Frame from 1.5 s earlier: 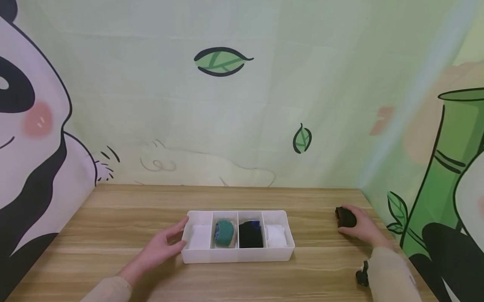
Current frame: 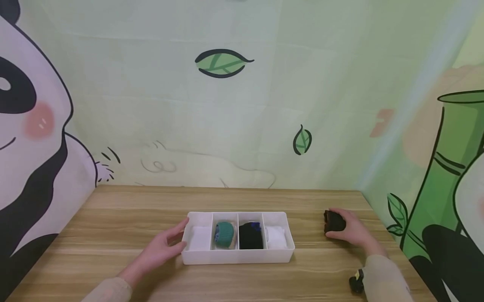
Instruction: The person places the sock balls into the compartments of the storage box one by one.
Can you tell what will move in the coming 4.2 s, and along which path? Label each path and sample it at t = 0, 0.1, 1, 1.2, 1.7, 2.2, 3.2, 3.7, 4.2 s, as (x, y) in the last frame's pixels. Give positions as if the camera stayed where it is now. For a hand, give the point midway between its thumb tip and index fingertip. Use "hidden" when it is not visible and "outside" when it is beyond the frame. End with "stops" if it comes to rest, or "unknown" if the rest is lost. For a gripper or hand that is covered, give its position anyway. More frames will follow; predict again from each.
dark brown sock ball with orange trim: (334, 221) (332, 221) (310, 211) (303, 210) (284, 213) (261, 218) (218, 227) (202, 227) (195, 229)
right hand: (318, 216) (316, 215) (296, 206) (289, 205) (272, 208) (251, 213) (211, 221) (196, 221) (192, 222)

